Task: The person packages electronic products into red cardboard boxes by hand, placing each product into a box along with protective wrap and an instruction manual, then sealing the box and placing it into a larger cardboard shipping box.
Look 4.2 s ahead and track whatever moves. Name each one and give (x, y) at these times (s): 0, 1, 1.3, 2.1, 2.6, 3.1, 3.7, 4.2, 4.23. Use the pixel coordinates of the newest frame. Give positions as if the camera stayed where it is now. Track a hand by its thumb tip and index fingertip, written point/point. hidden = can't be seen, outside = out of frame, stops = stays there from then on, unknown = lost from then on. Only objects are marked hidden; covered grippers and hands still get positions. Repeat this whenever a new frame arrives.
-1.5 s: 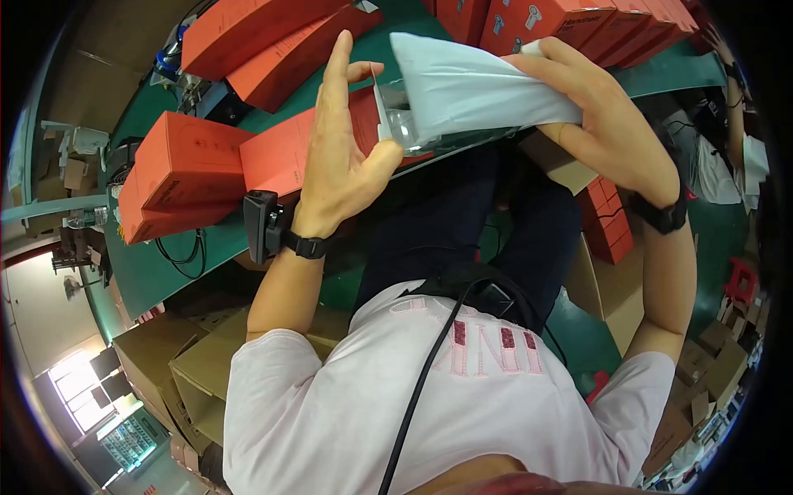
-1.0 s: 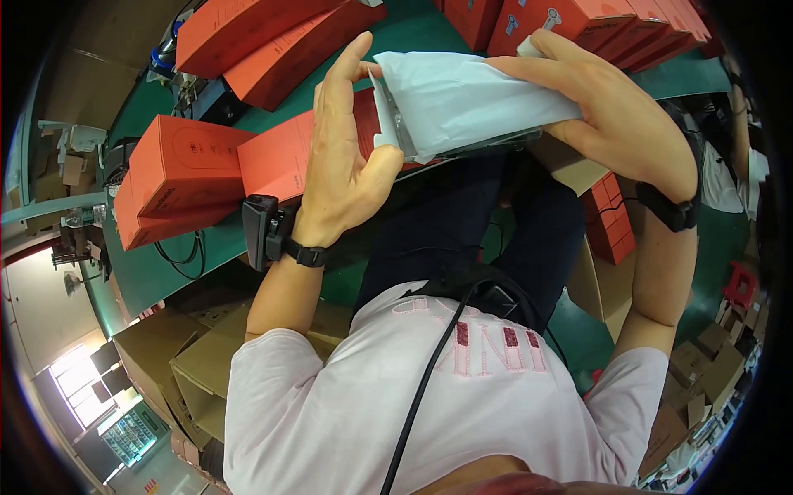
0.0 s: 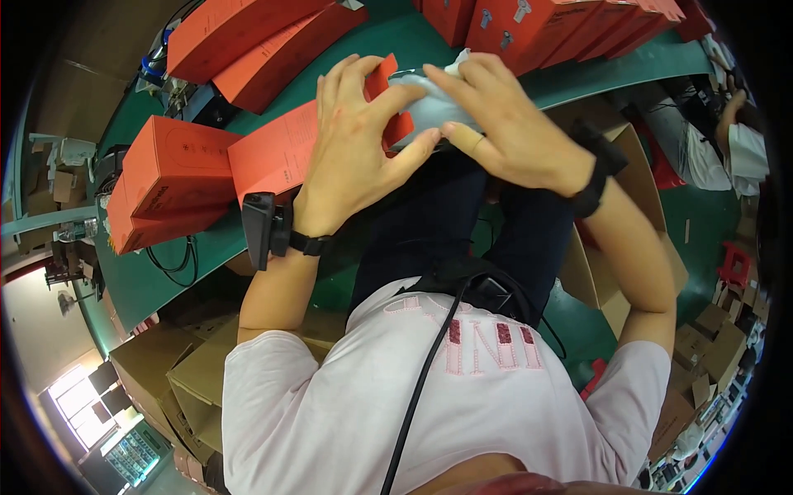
red cardboard fan box: (301, 142) (310, 139) (340, 109) (407, 149) (315, 179) (403, 137) (415, 136) stops
fan in white protective sleeve: (428, 105) (413, 97) (399, 57) (379, 56) (270, 113) (400, 60) (418, 99) (410, 88) (411, 87)
clear plastic tray: (428, 124) (419, 109) (406, 62) (373, 75) (263, 125) (397, 66) (423, 104) (417, 95) (418, 96)
accessory in clear plastic bag: hidden hidden hidden (441, 55) (323, 120) (441, 102) (439, 62) (467, 47) (472, 50)
left hand: (416, 126)/(421, 88) (379, 151)/(346, 76) (394, 134)/(341, 52) (345, 120)/(370, 85) (298, 180)/(256, 159) (401, 131)/(388, 94) (407, 136)/(413, 128) (403, 123)/(375, 69) (406, 125)/(364, 60)
right hand: (467, 121)/(428, 77) (433, 93)/(444, 116) (444, 48)/(420, 43) (442, 62)/(421, 31) (332, 111)/(315, 83) (450, 95)/(444, 60) (475, 68)/(472, 53) (509, 42)/(501, 23) (509, 42)/(497, 22)

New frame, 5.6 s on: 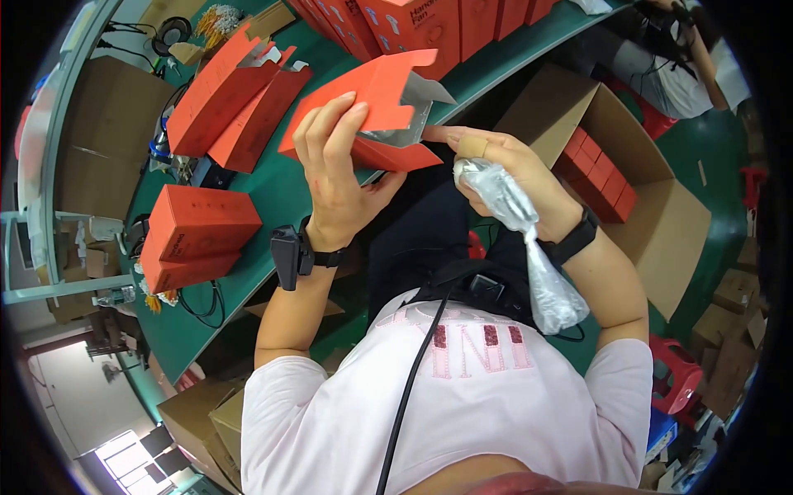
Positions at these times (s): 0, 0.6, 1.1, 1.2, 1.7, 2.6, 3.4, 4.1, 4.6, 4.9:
red cardboard fan box: (362, 114) (363, 125) (361, 102) (366, 103) (289, 76) (330, 100) (317, 127) (314, 105) (326, 118) (338, 115)
fan in white protective sleeve: hidden hidden hidden (380, 84) (261, 26) (239, 16) (251, 23) (297, 71) (295, 82) (304, 90)
clear plastic tray: hidden hidden (423, 93) (388, 91) (259, 40) (250, 23) (261, 30) (304, 72) (298, 77) (310, 84)
accessory in clear plastic bag: (511, 208) (525, 213) (502, 147) (510, 133) (395, 17) (257, 42) (290, 67) (331, 73) hidden hidden
left hand: (396, 158)/(367, 105) (410, 158)/(392, 142) (407, 144)/(364, 109) (401, 141)/(331, 100) (323, 49)/(224, 20) (259, 33)/(228, 11) (268, 67)/(205, 48) (314, 97)/(229, 57) (317, 97)/(257, 38) (334, 86)/(280, 32)
right hand: (455, 133)/(426, 132) (441, 153)/(412, 149) (430, 100)/(429, 125) (424, 81)/(423, 112) outside/(249, 20) (283, 30)/(236, 28) (296, 56)/(283, 45) (364, 131)/(302, 54) (350, 115)/(335, 50) (344, 98)/(324, 29)

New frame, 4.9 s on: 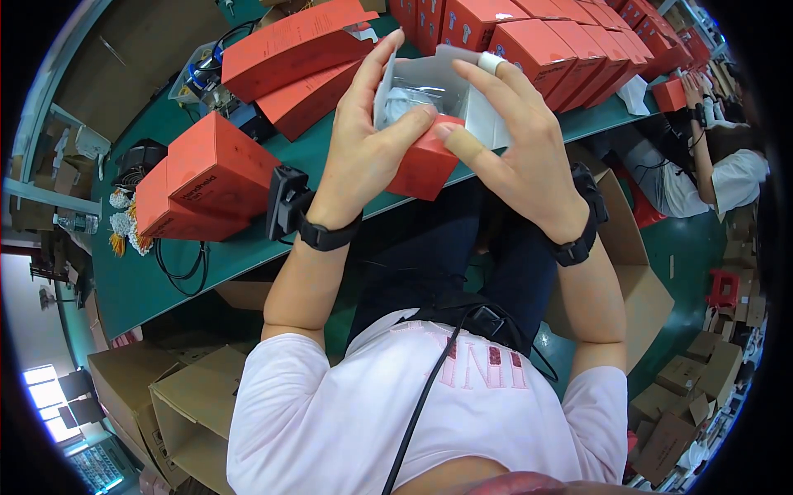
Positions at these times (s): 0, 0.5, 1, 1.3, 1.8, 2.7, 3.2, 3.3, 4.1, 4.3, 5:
red cardboard fan box: (426, 142) (422, 140) (413, 136) (420, 140) (409, 126) (419, 131) (383, 148) (356, 150) (416, 70) (408, 51) (409, 43)
red cardboard fan box: (221, 165) (221, 165) (221, 165) (221, 165) (221, 165) (221, 165) (221, 165) (221, 165) (221, 165) (221, 165) (283, 159)
left hand: (437, 115)/(404, 39) (399, 174)/(398, 65) (401, 127)/(391, 51) (428, 133)/(403, 83) (439, 161)/(389, 78) (454, 179)/(385, 80) (332, 127)/(314, 93) (294, 118)/(321, 97) (372, 209)/(396, 201) (360, 207)/(384, 199) (258, 218)/(337, 194)
right hand: (445, 131)/(461, 66) (423, 168)/(430, 96) (480, 165)/(477, 155) (441, 116)/(483, 59) (413, 124)/(420, 78) (438, 108)/(426, 77) (461, 238)/(540, 59) (474, 253)/(524, 101) (391, 78)/(469, 40) (384, 56)/(472, 25) (314, 192)/(295, 105)

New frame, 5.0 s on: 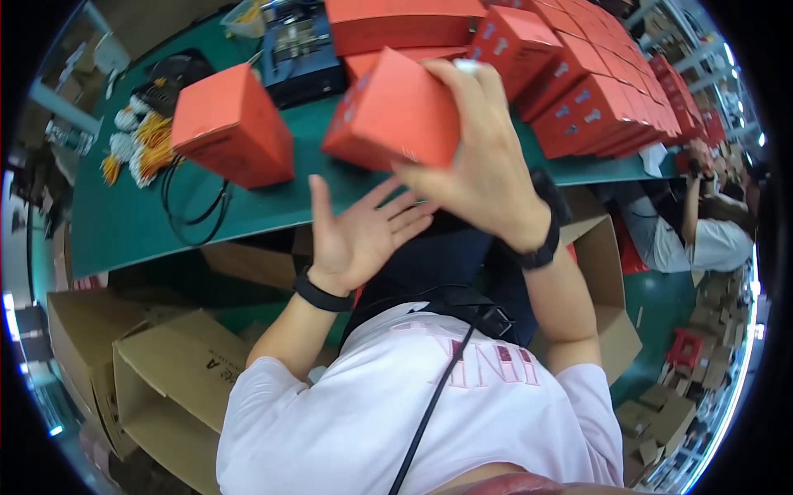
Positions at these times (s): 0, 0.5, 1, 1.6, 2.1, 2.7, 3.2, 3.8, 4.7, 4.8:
red cardboard fan box: (394, 114) (484, 123) (475, 121) (451, 104) (338, 86) (329, 101) (325, 89) stops
fan in white protective sleeve: hidden hidden hidden hidden hidden (652, 154) (636, 134) (638, 137) (695, 157) (688, 116)
fan in white protective sleeve: hidden hidden hidden hidden hidden hidden hidden hidden (683, 186) (679, 155)
left hand: (315, 170)/(407, 171) (509, 177)/(472, 77) (524, 175)/(448, 80) (501, 140)/(421, 75) (390, 99)/(295, 72) (374, 70)/(337, 20) (494, 75)/(511, 54) (509, 86)/(530, 71) (488, 105)/(505, 81) (475, 97)/(484, 51)
right hand: (410, 159)/(435, 67) (560, 209)/(603, 146) (527, 171)/(544, 149) (526, 133)/(549, 100) (536, 181)/(548, 133) (642, 166)/(663, 156) (624, 143)/(642, 143) (626, 146)/(652, 138) (689, 164)/(712, 170) (682, 132)/(704, 134)

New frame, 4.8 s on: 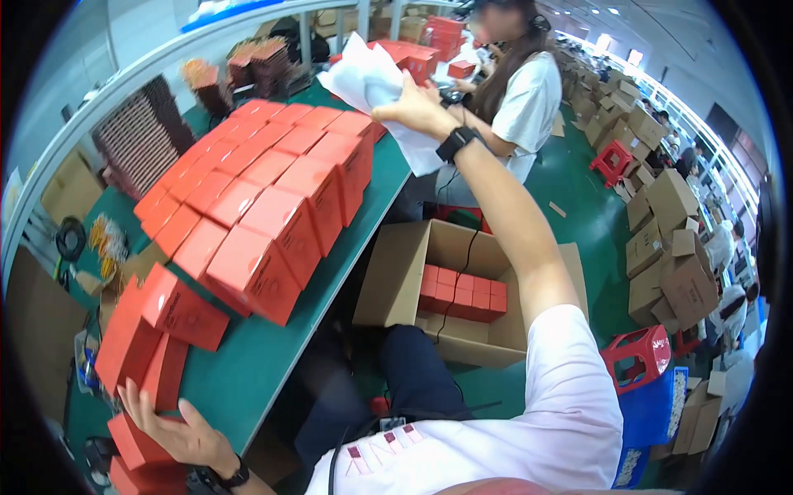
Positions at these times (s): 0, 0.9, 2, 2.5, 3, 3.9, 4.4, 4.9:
red cardboard fan box: (126, 340) (126, 340) (220, 365) (223, 360) (211, 376) (203, 381) (193, 408) (193, 408)
clear plastic tray: hidden hidden (258, 336) (296, 333) (286, 331) (270, 338) stops
fan in white protective sleeve: (375, 87) (242, 173) (274, 220) (274, 220) (274, 220) (274, 220) (225, 175) (193, 324)
fan in white protective sleeve: (406, 127) (278, 170) (275, 206) stops
left hand: (173, 398)/(141, 386) (138, 310)/(102, 273) (250, 381)/(186, 352) (246, 391)/(220, 338) (278, 375)/(235, 314) (261, 362)/(247, 337) (268, 358)/(254, 309) (215, 297)/(225, 261)
right hand: (375, 117)/(408, 73) (257, 169)/(262, 104) (257, 349)/(256, 316) (318, 315)/(334, 314) (294, 322)/(320, 309) (296, 297)/(297, 285) (262, 188)/(266, 161) (274, 340)/(262, 280)

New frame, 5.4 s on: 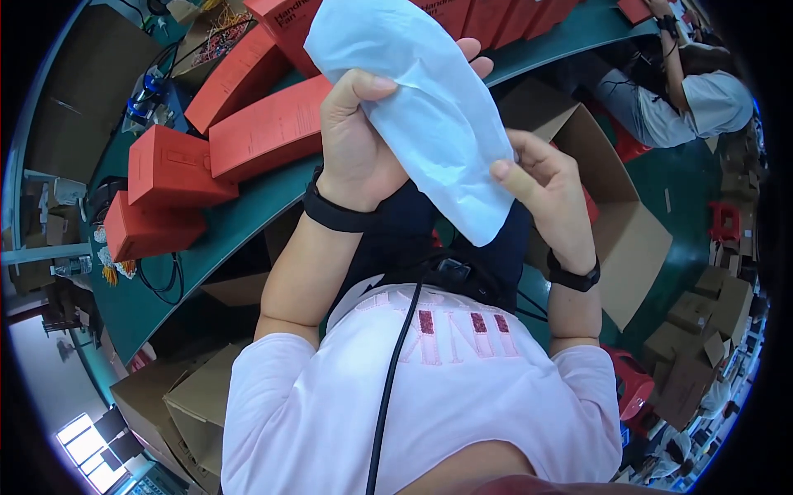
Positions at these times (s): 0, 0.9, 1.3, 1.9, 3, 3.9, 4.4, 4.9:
red cardboard fan box: (275, 127) (275, 127) (275, 127) (275, 127) (275, 127) (275, 127) (275, 127) (264, 116)
fan in white protective sleeve: (415, 109) (370, 84) (357, 77) (350, 94) (395, 43) (525, 94) (473, 47) (401, 67)
left hand: (396, 78)/(445, 31) (264, 72)/(364, 23) (263, 36)/(309, 15) (217, 72)/(267, 30) (474, 81)/(475, 68) (541, 186)/(541, 158) (401, 142)/(365, 38) (312, 136)/(297, 48)
right hand: (496, 163)/(495, 134) (444, 140)/(440, 113) (408, 154)/(421, 107) (424, 166)/(430, 107) (468, 100)/(466, 75) (520, 191)/(496, 163) (500, 122)/(504, 71) (475, 101)/(447, 57)

